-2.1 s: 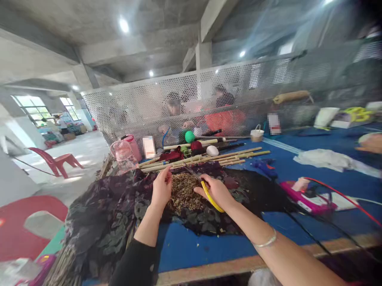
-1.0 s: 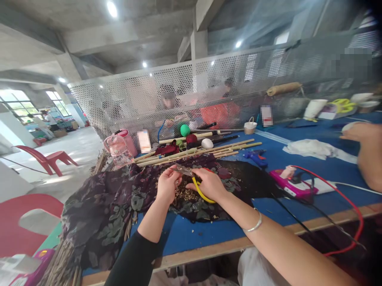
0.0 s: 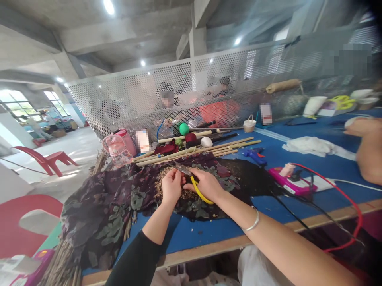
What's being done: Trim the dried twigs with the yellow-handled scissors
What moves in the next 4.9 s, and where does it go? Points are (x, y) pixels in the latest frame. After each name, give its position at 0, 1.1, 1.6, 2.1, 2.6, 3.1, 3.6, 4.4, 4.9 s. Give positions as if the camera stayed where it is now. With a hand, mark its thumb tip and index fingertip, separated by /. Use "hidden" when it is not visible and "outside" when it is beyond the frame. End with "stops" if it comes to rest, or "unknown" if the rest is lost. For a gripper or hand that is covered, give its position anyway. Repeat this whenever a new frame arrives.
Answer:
left hand: (181, 170)/(184, 174) (166, 166)/(165, 168) (165, 198)/(158, 198) (158, 197)/(156, 195) (165, 171)/(166, 172) (174, 168)/(174, 166) (180, 171)/(177, 170) (179, 171)/(177, 173) (160, 173)/(163, 172)
right hand: (186, 185)/(188, 173) (188, 184)/(193, 170) (191, 178)/(195, 165) (191, 179)/(194, 166) (188, 177)/(192, 165) (187, 183)/(189, 168) (186, 187)/(188, 171) (188, 187)/(189, 175) (191, 181)/(191, 169)

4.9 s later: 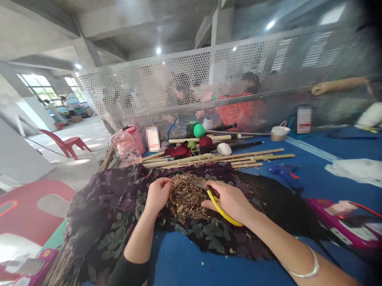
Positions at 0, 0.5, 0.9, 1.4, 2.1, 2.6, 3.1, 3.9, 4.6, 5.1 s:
yellow-handled scissors: (208, 190) (213, 192) (212, 190) (205, 186) (201, 191) (201, 194) (201, 192) (205, 192) (208, 188) (210, 187)
left hand: (169, 183)/(171, 182) (176, 195)/(180, 191) (179, 190)/(181, 190) (181, 184)/(182, 185) (191, 188)/(191, 189) (192, 189)/(192, 188) (187, 187)/(189, 190) (172, 186)/(173, 181) (172, 185)/(174, 174) (190, 185)/(187, 178)
right hand: (204, 201)/(205, 185) (207, 203)/(208, 186) (207, 200)/(208, 184) (200, 197)/(202, 182) (192, 208)/(197, 185) (193, 211)/(197, 185) (195, 206)/(199, 184) (197, 204)/(202, 184) (200, 198)/(206, 181) (202, 196)/(208, 180)

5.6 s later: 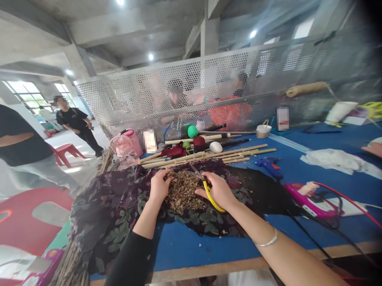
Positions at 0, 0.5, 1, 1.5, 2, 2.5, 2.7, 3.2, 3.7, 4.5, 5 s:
left hand: (171, 177)/(172, 171) (183, 180)/(181, 164) (179, 182)/(182, 177) (179, 177)/(178, 174) (171, 172)/(172, 171) (173, 176)/(175, 176) (175, 182)/(180, 177) (174, 182)/(177, 176) (172, 182)/(175, 174) (201, 193)/(200, 180) (212, 202)/(203, 181)

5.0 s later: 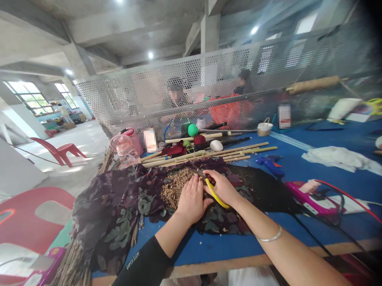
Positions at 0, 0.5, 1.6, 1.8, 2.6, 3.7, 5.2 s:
yellow-handled scissors: (206, 178) (211, 177) (210, 175) (211, 175) (201, 183) (201, 185) (203, 182)
pile of dried twig clippings: (180, 188) (189, 188) stops
left hand: (213, 200)/(204, 180) (180, 177)/(180, 172) (184, 180)/(186, 180) (182, 177)/(183, 179) (187, 177)/(189, 179) (190, 180)/(192, 183) (173, 188)/(176, 187)
right hand: (206, 185)/(202, 173) (206, 185)/(207, 172) (206, 181)/(208, 172) (206, 181)/(208, 172) (195, 192)/(197, 177) (194, 197)/(197, 178) (199, 189)/(200, 177)

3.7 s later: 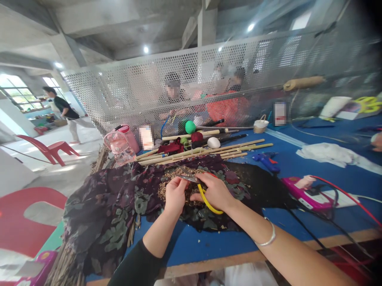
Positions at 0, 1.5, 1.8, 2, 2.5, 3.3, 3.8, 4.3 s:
yellow-handled scissors: (198, 183) (201, 180) (201, 180) (201, 179) (201, 180) (201, 180) (205, 175) (208, 173)
pile of dried twig clippings: (186, 187) (186, 187) (186, 187) (186, 187) (186, 187) (186, 187) (175, 186) (176, 185)
left hand: (188, 178)/(190, 181) (170, 186)/(173, 185) (169, 189)/(174, 187) (169, 186)/(174, 184) (172, 191)/(175, 186) (169, 183)/(170, 182) (197, 184)/(193, 173) (204, 180)/(205, 169)
right hand: (192, 196)/(194, 176) (196, 187)/(198, 174) (196, 187)/(198, 174) (196, 187)/(198, 175) (196, 188)/(197, 175) (196, 188)/(197, 175) (200, 182)/(202, 172) (202, 178)/(203, 169)

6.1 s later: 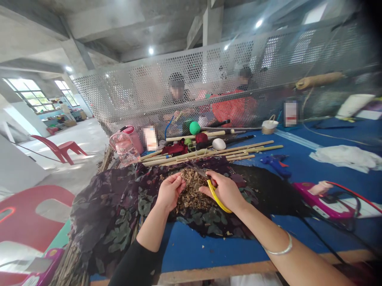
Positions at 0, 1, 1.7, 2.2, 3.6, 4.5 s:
yellow-handled scissors: (208, 180) (201, 186) stops
short dried twig piece: (181, 178) (186, 184) stops
left hand: (182, 177)/(182, 175) (192, 183)/(190, 183) (194, 183)/(192, 181) (191, 181)/(190, 182) (191, 181)/(191, 183) (191, 180)/(190, 180)
right hand: (202, 186)/(205, 174) (193, 199)/(198, 179) (192, 200)/(198, 180) (194, 198)/(197, 181) (194, 196)/(197, 182) (193, 199)/(197, 180)

